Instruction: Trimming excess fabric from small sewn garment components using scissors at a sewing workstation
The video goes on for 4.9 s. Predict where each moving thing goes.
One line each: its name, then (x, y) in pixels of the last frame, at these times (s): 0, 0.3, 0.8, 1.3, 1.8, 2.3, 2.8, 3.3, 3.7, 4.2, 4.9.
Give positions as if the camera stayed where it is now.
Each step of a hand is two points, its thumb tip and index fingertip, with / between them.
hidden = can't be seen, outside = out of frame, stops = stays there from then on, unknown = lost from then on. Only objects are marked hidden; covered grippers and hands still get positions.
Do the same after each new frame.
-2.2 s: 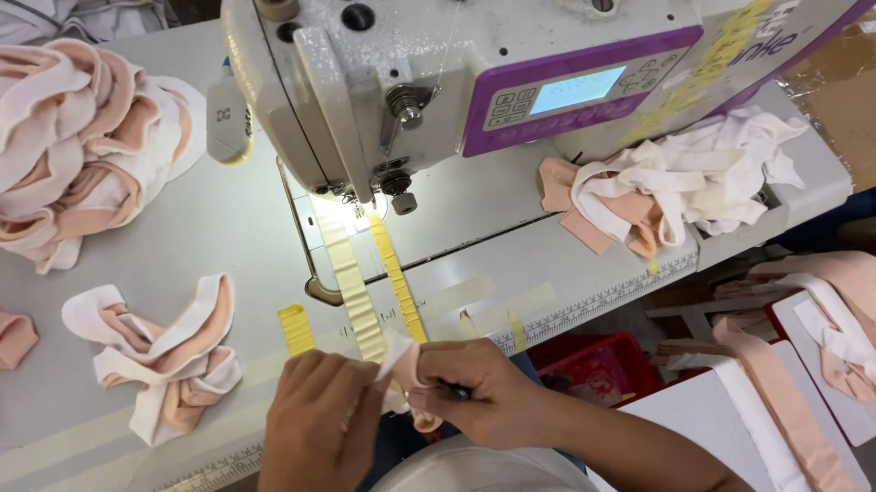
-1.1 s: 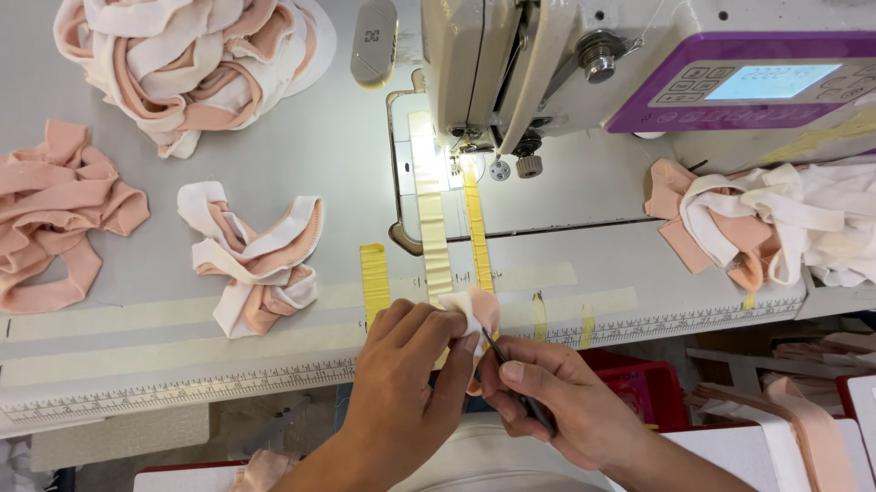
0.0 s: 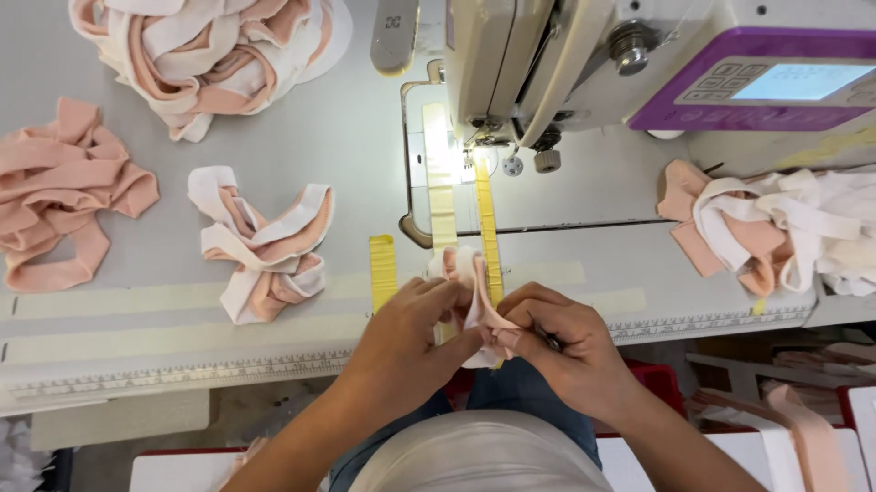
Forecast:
black thread snips: (546, 336) (578, 311) (533, 371) (532, 374) (550, 374) (551, 337) (528, 388) (535, 393) (530, 399) (507, 364) (540, 328)
pink and white fabric band: (474, 301) (483, 288) (477, 284) (478, 285) (477, 290) (483, 300) (481, 294) (476, 288) (475, 290) (475, 291) (476, 319)
left hand: (480, 329)/(462, 321) (477, 312)/(462, 326) (481, 322)/(478, 324) (483, 324)/(484, 327) (473, 327)/(480, 331) (464, 330)/(467, 329) (482, 327)/(482, 329) (478, 331)/(482, 336) (481, 339)/(483, 350) (483, 342)/(480, 350) (439, 329)/(433, 317)
right hand: (500, 328)/(514, 349) (549, 317)/(539, 315) (527, 335)/(503, 388) (526, 340)/(503, 392) (533, 332)/(514, 358) (510, 339)/(544, 356) (531, 356)/(493, 402) (515, 353)/(500, 388) (509, 354)/(499, 389) (506, 355)/(497, 389) (503, 328)/(522, 347)

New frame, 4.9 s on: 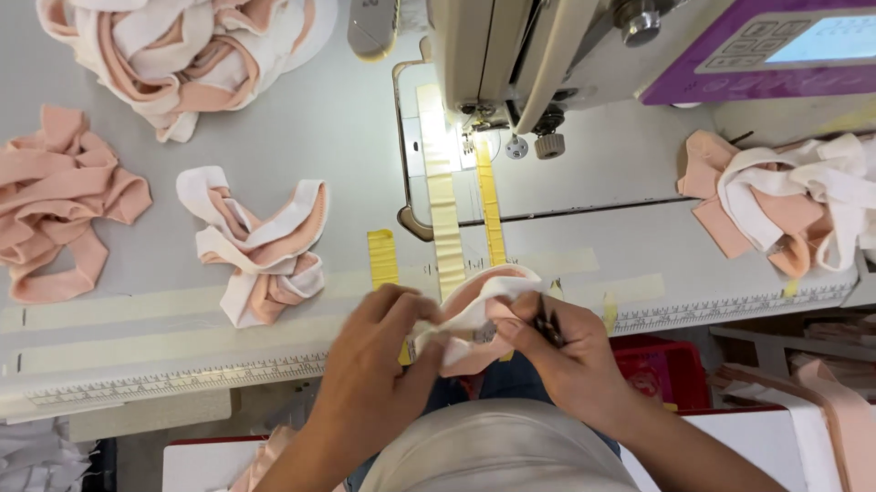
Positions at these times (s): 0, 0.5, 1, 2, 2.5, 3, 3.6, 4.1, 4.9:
black thread snips: (547, 324) (539, 321) (592, 308) (577, 347) (561, 412) (543, 391) (529, 362) (597, 312) (506, 362)
pink and white fabric band: (479, 317) (486, 304) (477, 300) (498, 312) (501, 311) (499, 301) (497, 302) (489, 277) (465, 266)
left hand: (440, 330)/(433, 318) (476, 321)/(465, 280) (376, 321)/(359, 300) (498, 346)/(493, 335) (489, 326)/(494, 328) (496, 336)/(500, 340) (499, 345)/(506, 350) (463, 265)/(431, 276) (467, 319)/(464, 323)
right hand: (509, 325)/(529, 345) (490, 334)/(507, 337) (547, 317)/(549, 330) (531, 344)/(523, 339) (548, 378)/(517, 391) (530, 358)/(508, 374) (534, 352)/(511, 370) (533, 286)/(533, 306) (510, 358)/(500, 382)

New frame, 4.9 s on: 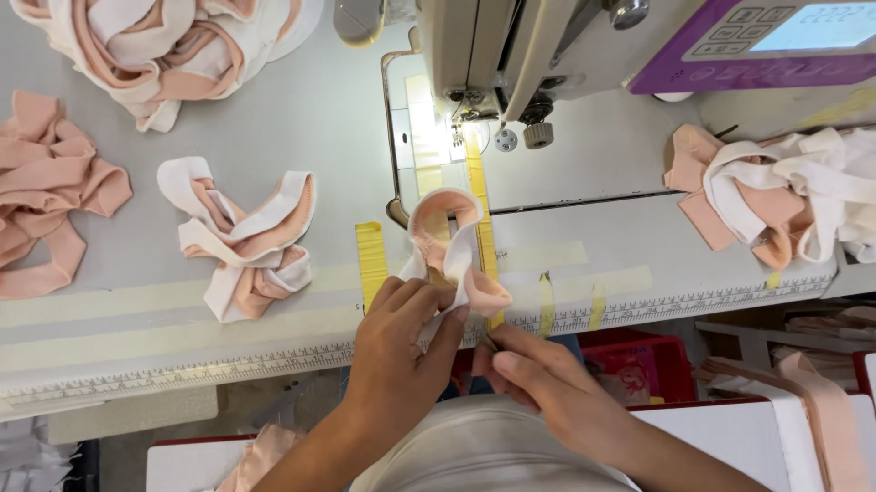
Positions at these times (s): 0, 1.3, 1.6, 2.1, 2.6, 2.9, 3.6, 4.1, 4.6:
black thread snips: (498, 353) (556, 333) (520, 307) (551, 317) (498, 352) (502, 352) (595, 243) (558, 323) (502, 361)
pink and white fabric band: (456, 257) (449, 261) (467, 304) (468, 296) (452, 282) (455, 286) (442, 255) (456, 257) (461, 264)
left hand: (459, 310)/(456, 314) (448, 322)/(432, 338) (419, 307)/(408, 330) (457, 320)/(438, 343) (466, 332)/(460, 341) (472, 343)/(468, 350) (367, 234)/(342, 272) (450, 337)/(412, 303) (455, 311)/(455, 316)
right hand: (502, 349)/(491, 373) (559, 311)/(522, 328) (483, 319)/(510, 338) (508, 329)/(514, 319) (500, 362)/(465, 347) (500, 356)/(471, 349) (536, 257)/(547, 277) (527, 323)/(516, 285) (486, 334)/(469, 363)

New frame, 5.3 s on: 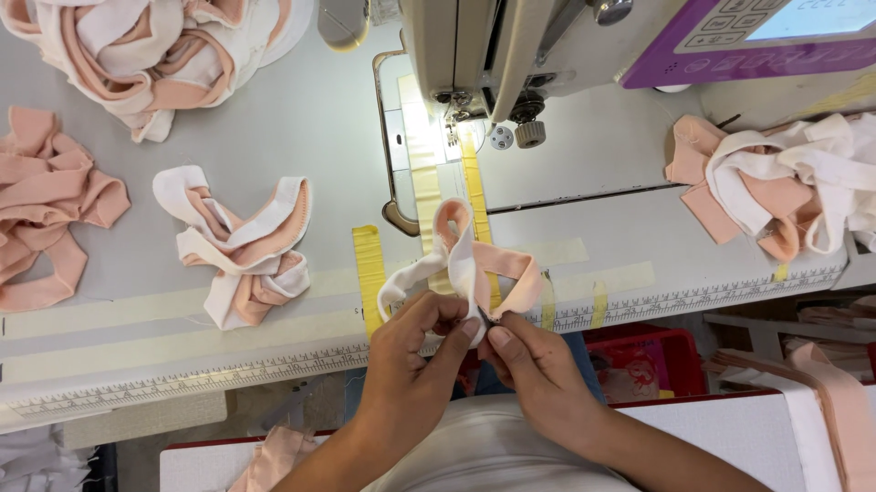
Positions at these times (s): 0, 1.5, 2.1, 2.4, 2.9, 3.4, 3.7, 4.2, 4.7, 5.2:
black thread snips: (493, 331) (516, 345) (510, 330) (516, 336) (535, 370) (527, 360) (524, 358) (523, 358) (528, 373) (518, 351)
pink and white fabric band: (465, 267) (477, 292) (474, 298) (475, 300) (484, 310) (487, 317) (488, 316) (486, 317) (491, 322) (490, 323)
left hand: (470, 320)/(471, 332) (474, 307)/(472, 315) (485, 320)/(481, 336) (483, 321)/(480, 336) (481, 327)/(476, 354) (480, 332)/(473, 354) (480, 335)/(477, 354) (483, 341)/(481, 362) (486, 339)/(477, 364) (487, 346)/(478, 372)
right hand: (495, 332)/(492, 360) (509, 353)/(473, 308) (501, 337)/(472, 310) (502, 341)/(479, 308) (521, 344)/(495, 366) (514, 366)/(491, 347) (513, 363)/(486, 344) (514, 364)/(483, 344) (524, 358)/(501, 374) (521, 356)/(485, 347)

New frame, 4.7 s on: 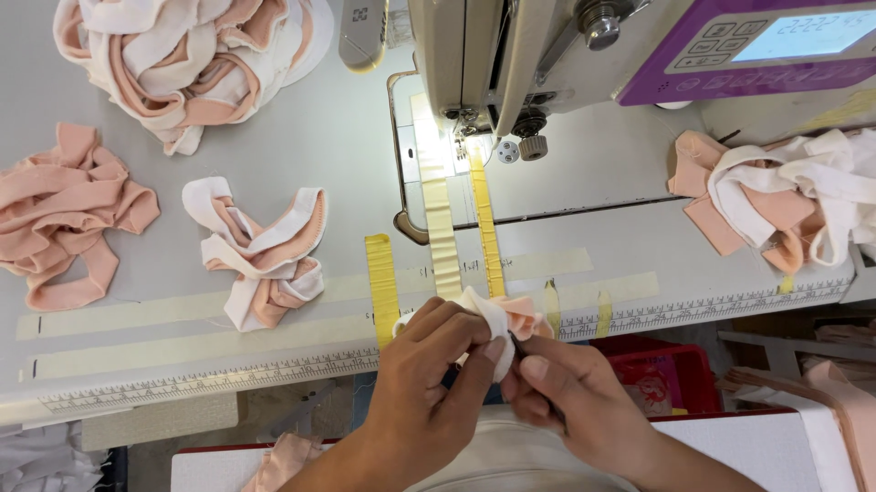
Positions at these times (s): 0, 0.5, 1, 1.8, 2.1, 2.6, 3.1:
black thread snips: (534, 376) (525, 355) (587, 280) (519, 252) (512, 259) (513, 327) (504, 367)
pink and white fabric band: (498, 323) (497, 324) (475, 309) (448, 252) (403, 250) (403, 266) (405, 266)
left hand: (493, 339)/(484, 363) (494, 346)/(485, 371) (380, 293)/(378, 307) (435, 285)/(434, 273) (361, 242)/(369, 221) (443, 324)/(444, 330) (450, 319)/(456, 318)
right hand: (530, 360)/(508, 377) (528, 360)/(492, 351) (537, 300)/(552, 325) (508, 261)/(492, 237) (474, 275)/(476, 281) (474, 317)/(470, 325) (492, 333)/(481, 381)

